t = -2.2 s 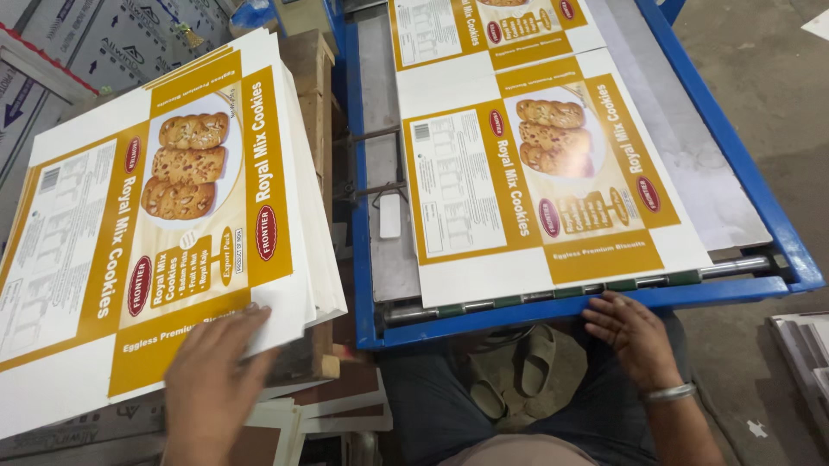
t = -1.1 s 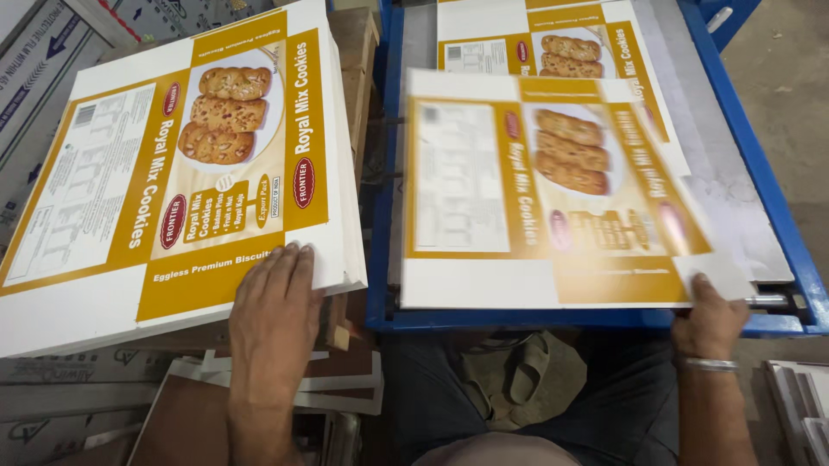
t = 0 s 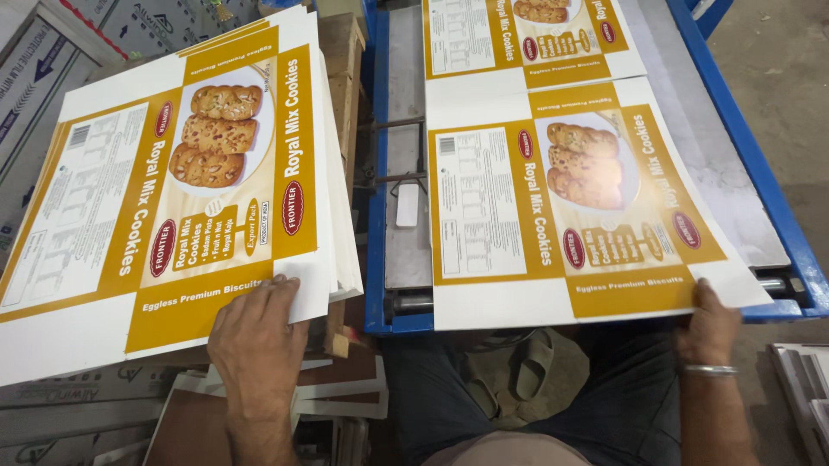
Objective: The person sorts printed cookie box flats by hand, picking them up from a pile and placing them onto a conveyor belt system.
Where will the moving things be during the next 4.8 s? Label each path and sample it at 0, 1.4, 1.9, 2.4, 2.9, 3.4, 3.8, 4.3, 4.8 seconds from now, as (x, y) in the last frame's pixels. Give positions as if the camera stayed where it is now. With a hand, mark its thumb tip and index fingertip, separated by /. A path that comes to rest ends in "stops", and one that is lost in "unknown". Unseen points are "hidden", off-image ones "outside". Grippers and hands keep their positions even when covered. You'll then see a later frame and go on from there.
yellow and white cookie box flat: (570, 197) (517, 22) (517, 22) (517, 22) (517, 22) (517, 22) hidden hidden hidden
yellow and white cookie box flat: (168, 192) (528, 195) (563, 234) (569, 200) (514, 27) stops
yellow and white cookie box flat: hidden (164, 189) (164, 189) (164, 189) (166, 190) (329, 200) (517, 194) (572, 235) (566, 201)
left hand: (301, 316)/(291, 281) (308, 296)/(294, 264) (297, 303)/(290, 273) (303, 311)/(296, 278) (213, 298)/(217, 256) (498, 356)/(479, 297) (323, 304)/(305, 265) (305, 307)/(295, 270) (295, 308)/(288, 275)
right hand: (699, 279)/(701, 272) (680, 270)/(697, 249) (730, 351)/(744, 333) (699, 284)/(702, 276) (625, 303)/(606, 297) (529, 291)/(514, 262) (682, 270)/(692, 252) (735, 355)/(746, 337) (715, 292)/(720, 283)

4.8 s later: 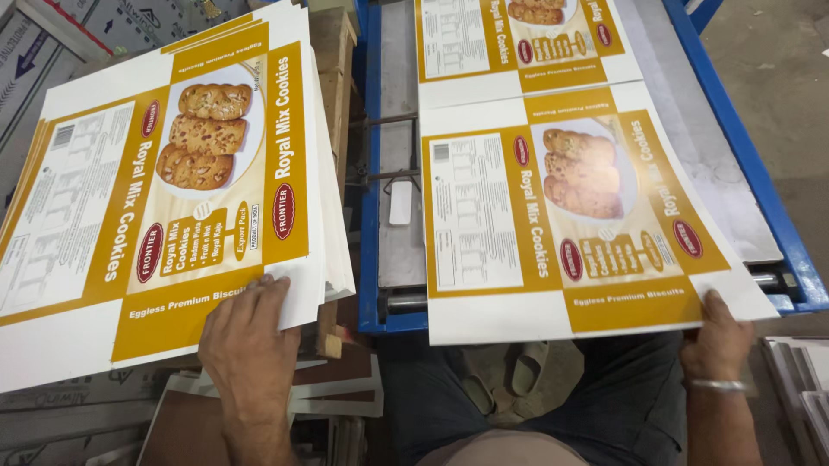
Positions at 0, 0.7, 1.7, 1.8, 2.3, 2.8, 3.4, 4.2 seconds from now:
yellow and white cookie box flat: (565, 203) (495, 49) (495, 49) (495, 49) (495, 49) (495, 49) (495, 49) hidden
yellow and white cookie box flat: (158, 194) (140, 200) (565, 191) (574, 199) (555, 217) (554, 145) stops
yellow and white cookie box flat: hidden hidden (151, 192) (151, 192) (151, 192) (159, 195) (301, 219) (577, 201)
left hand: (289, 312)/(282, 279) (241, 301)/(233, 258) (297, 293)/(292, 267) (299, 297)/(292, 267) (287, 299)/(278, 276) (294, 311)/(282, 280) (478, 339)/(469, 292) (303, 294)/(275, 259)
right hand: (712, 292)/(717, 284) (587, 302)/(569, 291) (725, 277)/(741, 263) (734, 298)/(749, 281) (729, 325)/(735, 309) (629, 295)/(614, 290) (513, 331)/(488, 296) (722, 303)/(734, 283)

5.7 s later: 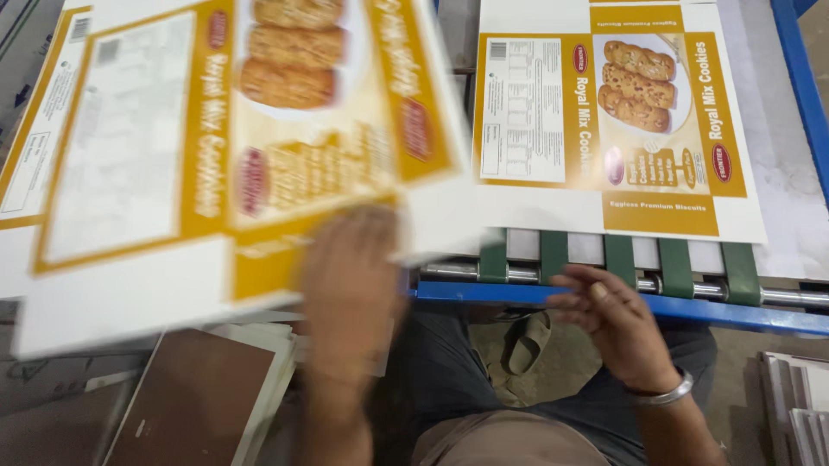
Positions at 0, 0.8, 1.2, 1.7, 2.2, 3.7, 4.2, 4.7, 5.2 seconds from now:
yellow and white cookie box flat: (240, 136) (624, 190) (626, 235) (642, 186) outside stops
yellow and white cookie box flat: (36, 129) (36, 129) (36, 129) (36, 129) (237, 106) (643, 233) (642, 177) (679, 101) (679, 101)
yellow and white cookie box flat: hidden hidden hidden hidden hidden (214, 103) (214, 103) (212, 116) (382, 148)
left hand: (392, 254)/(387, 212) (343, 242)/(333, 206) (322, 257)/(319, 224) (312, 267)/(311, 233) (257, 246)/(264, 207) (321, 251)/(309, 218) (319, 264)/(307, 226) (277, 246)/(278, 207) (548, 351)/(542, 286)
right hand: (598, 292)/(570, 273) (759, 302)/(782, 283) (756, 385)/(770, 367) (739, 304)/(747, 296) (645, 312)/(629, 301) (772, 399)/(780, 387) (758, 296)/(765, 290) (643, 308)/(624, 296) (560, 290)/(541, 262)

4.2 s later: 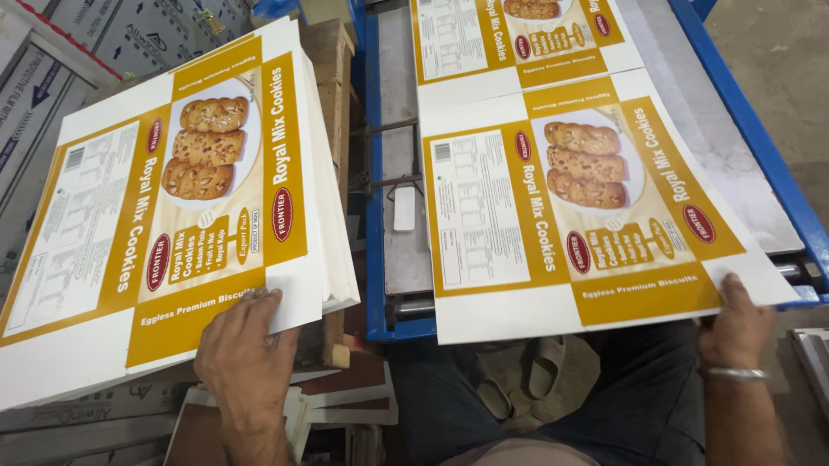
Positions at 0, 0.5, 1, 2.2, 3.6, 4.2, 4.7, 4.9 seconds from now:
yellow and white cookie box flat: (565, 197) (541, 145) (541, 145) (541, 145) (541, 145) hidden hidden hidden
yellow and white cookie box flat: (166, 207) (165, 215) (320, 216) (567, 230) (509, 34) stops
yellow and white cookie box flat: hidden hidden (94, 219) (94, 219) (400, 212) (565, 234) (565, 224) (561, 200)
left hand: (293, 327)/(273, 295) (245, 320)/(240, 284) (516, 376)/(498, 314) (290, 315)/(277, 293) (393, 367)/(360, 316) (293, 308)/(278, 278) (293, 328)/(278, 291) (291, 324)/(277, 290)
right hand: (729, 276)/(736, 269) (622, 309)/(603, 300) (525, 311)/(505, 285) (751, 330)/(757, 312) (616, 275)/(610, 258) (756, 356)/(763, 338) (750, 317)/(754, 300) (731, 282)/(730, 277)

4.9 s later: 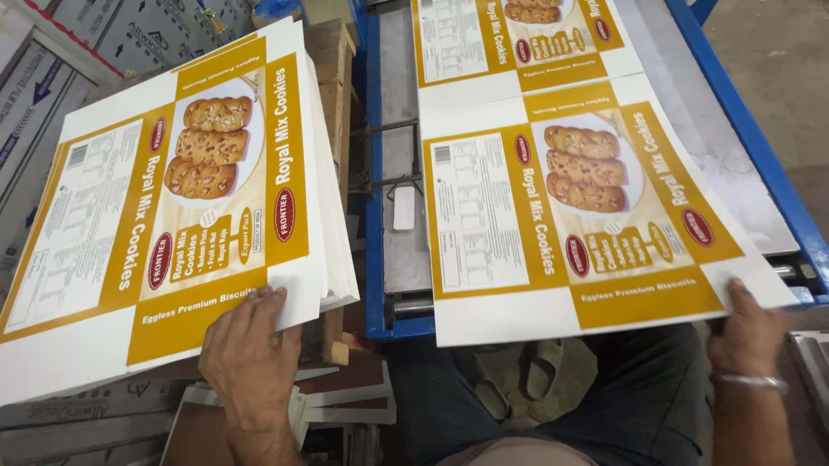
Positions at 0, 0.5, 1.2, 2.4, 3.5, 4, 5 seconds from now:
yellow and white cookie box flat: (565, 201) (510, 23) (510, 23) (510, 23) (510, 23) hidden hidden
yellow and white cookie box flat: (166, 207) (170, 205) (351, 209) (566, 206) (493, 62) stops
yellow and white cookie box flat: hidden hidden (146, 205) (146, 205) (320, 217) (555, 202) (562, 192)
left hand: (293, 324)/(279, 291) (272, 336)/(266, 293) (478, 382)/(453, 325) (289, 325)/(275, 294) (516, 383)/(494, 320) (299, 306)/(283, 271) (295, 326)/(281, 294)
right hand: (734, 283)/(733, 279) (625, 309)/(606, 302) (541, 305)/(530, 276) (737, 296)/(743, 286) (538, 312)/(522, 284) (719, 286)/(732, 267) (674, 287)/(666, 285)

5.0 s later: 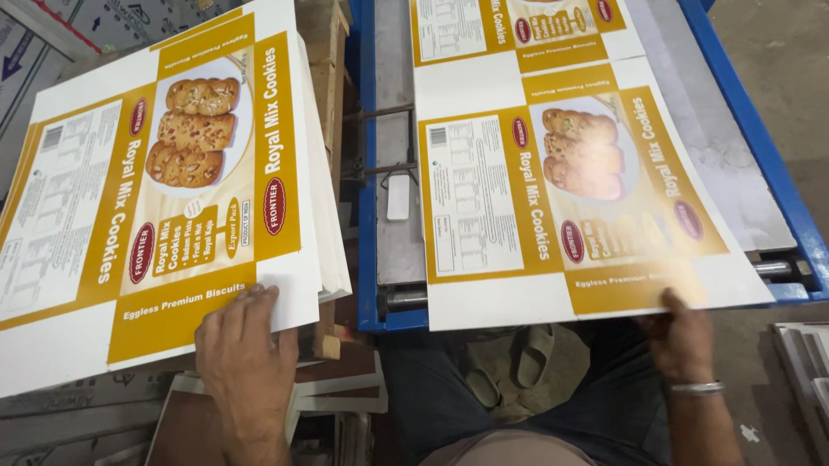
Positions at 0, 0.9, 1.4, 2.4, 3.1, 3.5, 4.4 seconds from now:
yellow and white cookie box flat: (560, 188) (512, 10) (512, 10) (512, 10) (512, 10) hidden hidden
yellow and white cookie box flat: (149, 194) (369, 205) (564, 199) (565, 189) (517, 120) stops
yellow and white cookie box flat: hidden (132, 193) (132, 193) (132, 193) (274, 216) (408, 207) (564, 229)
left hand: (287, 324)/(273, 291) (451, 361)/(422, 308) (301, 297)/(282, 264) (296, 307)/(281, 283) (476, 339)/(453, 290) (384, 334)/(335, 283) (286, 293)/(272, 274)
right hand: (670, 284)/(662, 281) (585, 284)/(578, 262) (738, 292)/(745, 277) (702, 283)/(702, 272) (538, 316)/(512, 287) (633, 265)/(631, 243) (748, 353)/(754, 336)

